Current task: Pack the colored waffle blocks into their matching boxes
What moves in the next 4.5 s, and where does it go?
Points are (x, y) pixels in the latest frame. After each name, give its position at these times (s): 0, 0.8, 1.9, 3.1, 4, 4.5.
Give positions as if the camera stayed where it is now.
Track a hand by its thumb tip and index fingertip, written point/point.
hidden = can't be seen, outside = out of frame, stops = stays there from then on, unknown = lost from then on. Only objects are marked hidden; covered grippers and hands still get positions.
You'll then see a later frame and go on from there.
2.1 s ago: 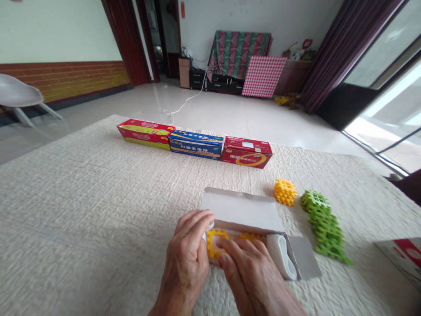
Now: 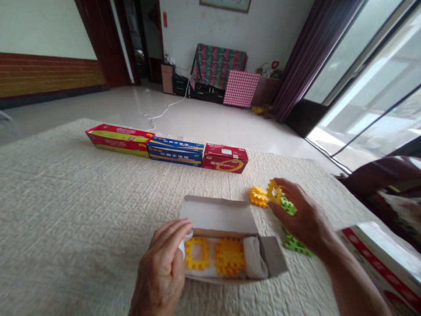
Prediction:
open cardboard box with foam lining: (220, 244) (219, 242) (223, 244) (219, 233) (221, 242) (220, 242)
yellow window-pattern waffle block: (274, 192) (235, 254) (232, 251) stops
solid yellow waffle block: (258, 193) (258, 193) (257, 193) (208, 254) (202, 252) (202, 252)
right hand: (270, 203)/(270, 182) (245, 270)/(232, 243) (269, 195)/(254, 187) (219, 267)/(195, 240) (267, 200)/(256, 187) (261, 198)/(256, 189)

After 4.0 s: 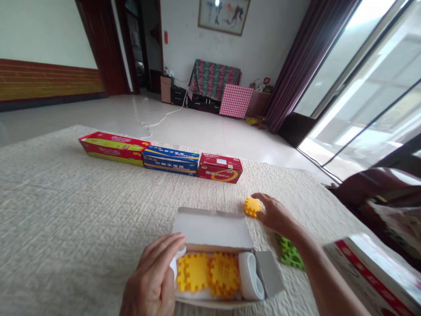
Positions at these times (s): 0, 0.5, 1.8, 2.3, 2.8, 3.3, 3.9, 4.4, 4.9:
open cardboard box with foam lining: (214, 259) (214, 259) (215, 259) (219, 266) (223, 258) (226, 241) (225, 240) (224, 240) (221, 241)
solid yellow waffle block: (253, 205) (254, 207) (211, 245) stops
yellow round-hole waffle block: hidden hidden (253, 209) (253, 209) (253, 209) (253, 209) (257, 209) (246, 226) (234, 251)
left hand: (164, 263)/(184, 240) (162, 265)/(184, 241) (166, 259)/(189, 235) (169, 262)/(192, 238) (188, 247)/(202, 240) (190, 236)/(204, 230) (189, 243)/(204, 232) stops
right hand: (262, 212)/(251, 198) (256, 210)/(251, 200) (245, 250)/(238, 240) (259, 253)/(251, 251) (260, 246)/(254, 242) (269, 219)/(258, 219) (253, 214)/(249, 210) (255, 234)/(246, 216) (251, 251)/(239, 236)

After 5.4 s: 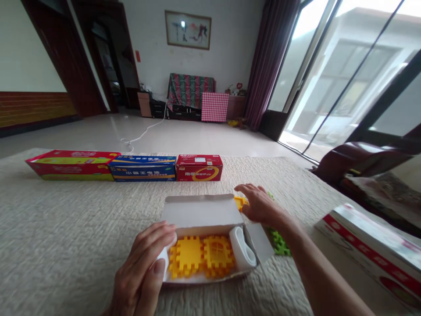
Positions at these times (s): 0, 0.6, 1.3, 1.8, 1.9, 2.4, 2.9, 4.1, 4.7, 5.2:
open cardboard box with foam lining: (204, 241) (204, 241) (195, 235) (202, 241) (203, 241) (203, 240) (202, 241) (204, 252) (200, 254) (191, 253)
yellow arch-opening waffle block: (241, 202) (243, 199) (189, 251) (186, 256) stops
solid yellow waffle block: hidden hidden (241, 205) (241, 205) (241, 205) (241, 205) hidden hidden (290, 287) (237, 260)
left hand: (156, 262)/(174, 237) (157, 262)/(173, 237) (158, 261)/(167, 229) (159, 261)/(169, 230) (158, 261)/(168, 230) (159, 262)/(168, 230) (160, 261)/(169, 230) (150, 255)/(167, 235) stops
right hand: (248, 204)/(234, 191) (246, 201)/(240, 193) (201, 264)/(191, 254) (245, 193)/(233, 187) (249, 206)/(234, 194) (243, 208)/(237, 202) (255, 199)/(242, 189) (260, 247)/(250, 247) (278, 286)/(270, 259) (247, 279)/(242, 245)

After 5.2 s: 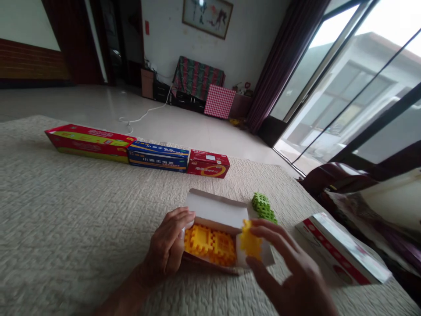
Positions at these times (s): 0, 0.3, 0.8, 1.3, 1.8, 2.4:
open cardboard box with foam lining: (214, 233) (214, 231) (216, 234) (215, 235) (225, 267) (215, 268)
solid yellow waffle block: (250, 241) (225, 241) stops
left hand: (180, 233)/(196, 217) (180, 234)/(196, 217) (176, 229)/(186, 209) (158, 208)/(162, 201) (163, 253)/(161, 237) (148, 264)/(145, 244)
right hand: (257, 254)/(255, 232) (231, 254)/(223, 235) (260, 229)/(264, 214) (276, 234)/(262, 225) (276, 273)/(263, 251) (255, 262)/(251, 240)

